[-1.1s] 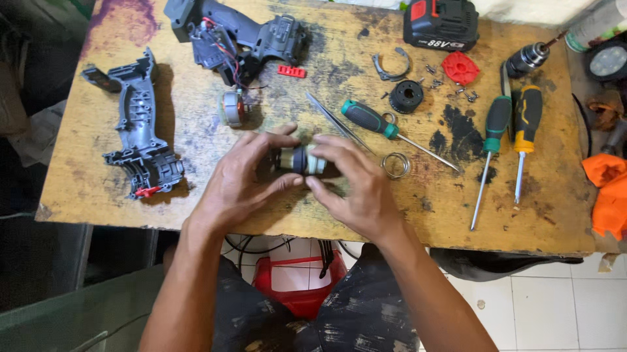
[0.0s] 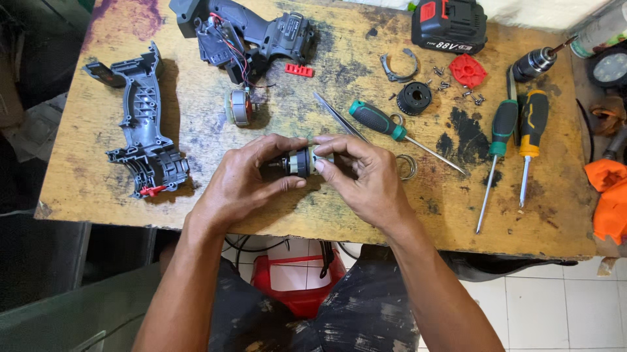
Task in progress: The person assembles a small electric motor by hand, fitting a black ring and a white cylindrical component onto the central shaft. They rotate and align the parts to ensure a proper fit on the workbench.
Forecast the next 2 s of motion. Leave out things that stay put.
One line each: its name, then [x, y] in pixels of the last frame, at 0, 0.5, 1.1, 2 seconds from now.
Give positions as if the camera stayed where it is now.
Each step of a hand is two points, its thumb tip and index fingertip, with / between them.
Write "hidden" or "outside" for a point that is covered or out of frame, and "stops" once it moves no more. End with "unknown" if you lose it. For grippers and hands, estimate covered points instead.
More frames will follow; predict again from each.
black and white cylindrical gearbox assembly: [302, 162] [305, 161] [314, 162] [306, 175]
left hand: [309, 184]/[308, 145] [307, 185]/[307, 143] [301, 185]/[309, 140] [285, 200]/[300, 151]
right hand: [318, 165]/[314, 154] [318, 172]/[313, 151] [320, 179]/[324, 149] [307, 199]/[325, 167]

